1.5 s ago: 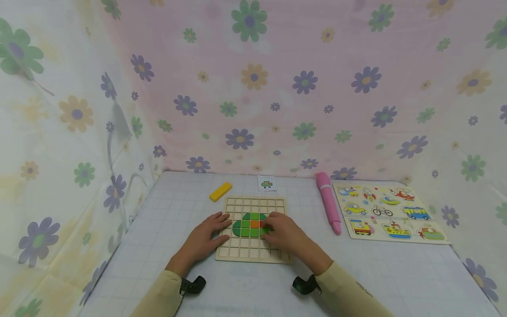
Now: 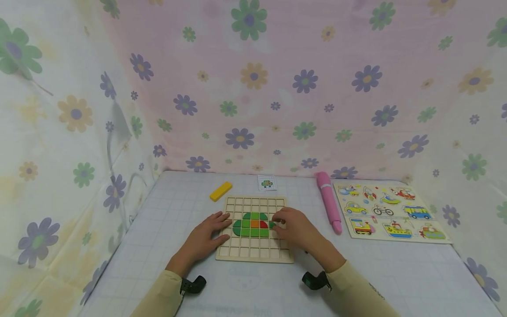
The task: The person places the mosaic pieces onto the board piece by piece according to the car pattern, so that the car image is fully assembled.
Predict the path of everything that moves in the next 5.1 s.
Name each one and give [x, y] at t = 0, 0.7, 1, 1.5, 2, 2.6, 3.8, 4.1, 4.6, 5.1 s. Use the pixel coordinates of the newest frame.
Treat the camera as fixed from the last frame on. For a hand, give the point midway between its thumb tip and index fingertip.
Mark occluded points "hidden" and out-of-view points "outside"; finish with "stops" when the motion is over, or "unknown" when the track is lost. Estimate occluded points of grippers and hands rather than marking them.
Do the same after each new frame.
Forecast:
dark green quarter-circle tile: hidden [294, 230] [294, 230] [300, 227] [301, 227] [302, 224] [297, 225] [297, 225] [297, 223] [293, 222]
right hand: [278, 227] [300, 228] [298, 231] [303, 232] [302, 232] [302, 229] [299, 230] [299, 230] [298, 228] [294, 227]

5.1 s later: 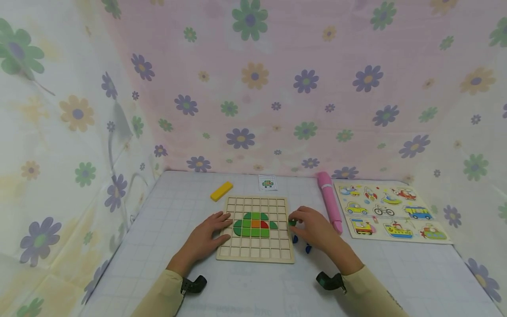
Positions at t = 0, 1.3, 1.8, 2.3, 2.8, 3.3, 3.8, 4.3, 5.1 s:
dark green quarter-circle tile: [293, 222] [278, 228] [275, 231] stops
right hand: [294, 227] [279, 233] [276, 236] [279, 235] [280, 235] [289, 225] [298, 226] [308, 233] [307, 233]

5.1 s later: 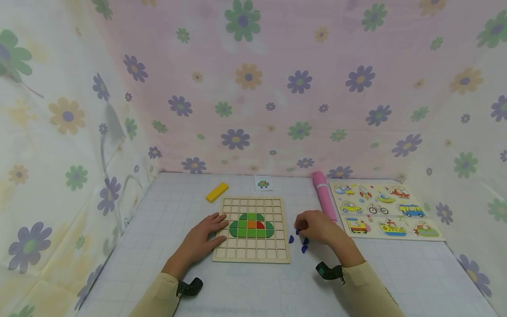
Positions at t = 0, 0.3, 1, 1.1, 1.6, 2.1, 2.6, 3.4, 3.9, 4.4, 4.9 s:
blue semicircle tile: [298, 232] [297, 232] [290, 223] [289, 223] [275, 225] [264, 235] stops
right hand: [302, 233] [302, 233] [296, 226] [294, 225] [280, 229] [268, 239] [267, 242] [276, 230] [305, 230] [310, 242] [311, 244]

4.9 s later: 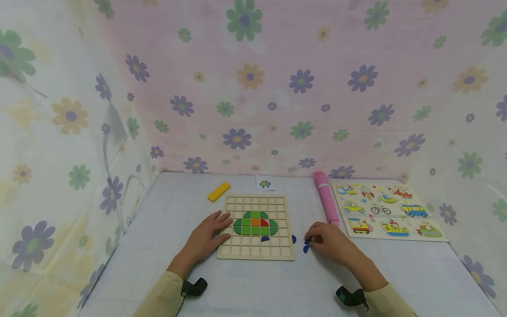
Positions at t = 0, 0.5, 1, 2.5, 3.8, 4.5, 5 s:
blue semicircle tile: [307, 240] [307, 240] [299, 236] [269, 238] [265, 241] stops
right hand: [312, 244] [311, 243] [303, 239] [271, 244] [268, 245] [291, 229] [298, 237]

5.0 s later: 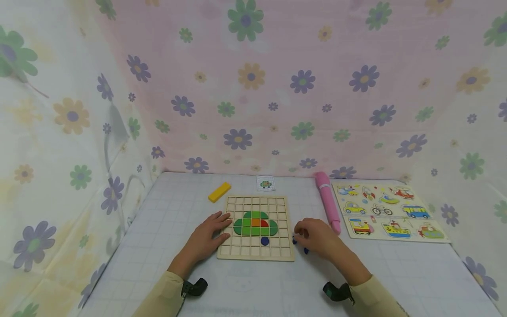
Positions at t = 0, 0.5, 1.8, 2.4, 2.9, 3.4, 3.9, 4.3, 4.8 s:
blue semicircle tile: [295, 240] [296, 238] [294, 232] [279, 229] [264, 229] [252, 231] [245, 236] stops
right hand: [299, 238] [298, 241] [298, 235] [282, 233] [267, 232] [256, 235] [249, 241] [247, 240] [252, 238]

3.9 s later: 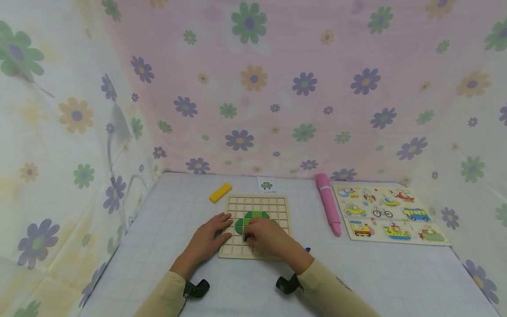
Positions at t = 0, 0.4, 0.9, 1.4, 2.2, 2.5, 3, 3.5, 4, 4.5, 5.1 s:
blue semicircle tile: [307, 250] [307, 250] [307, 250] [307, 250] [307, 250] [307, 252] [308, 257] [309, 254] [306, 252] [289, 243] [273, 237]
right hand: [250, 241] [248, 241] [253, 239] [278, 232] [310, 256] [310, 254] [309, 253] [311, 257] [309, 255] [293, 246] [276, 243]

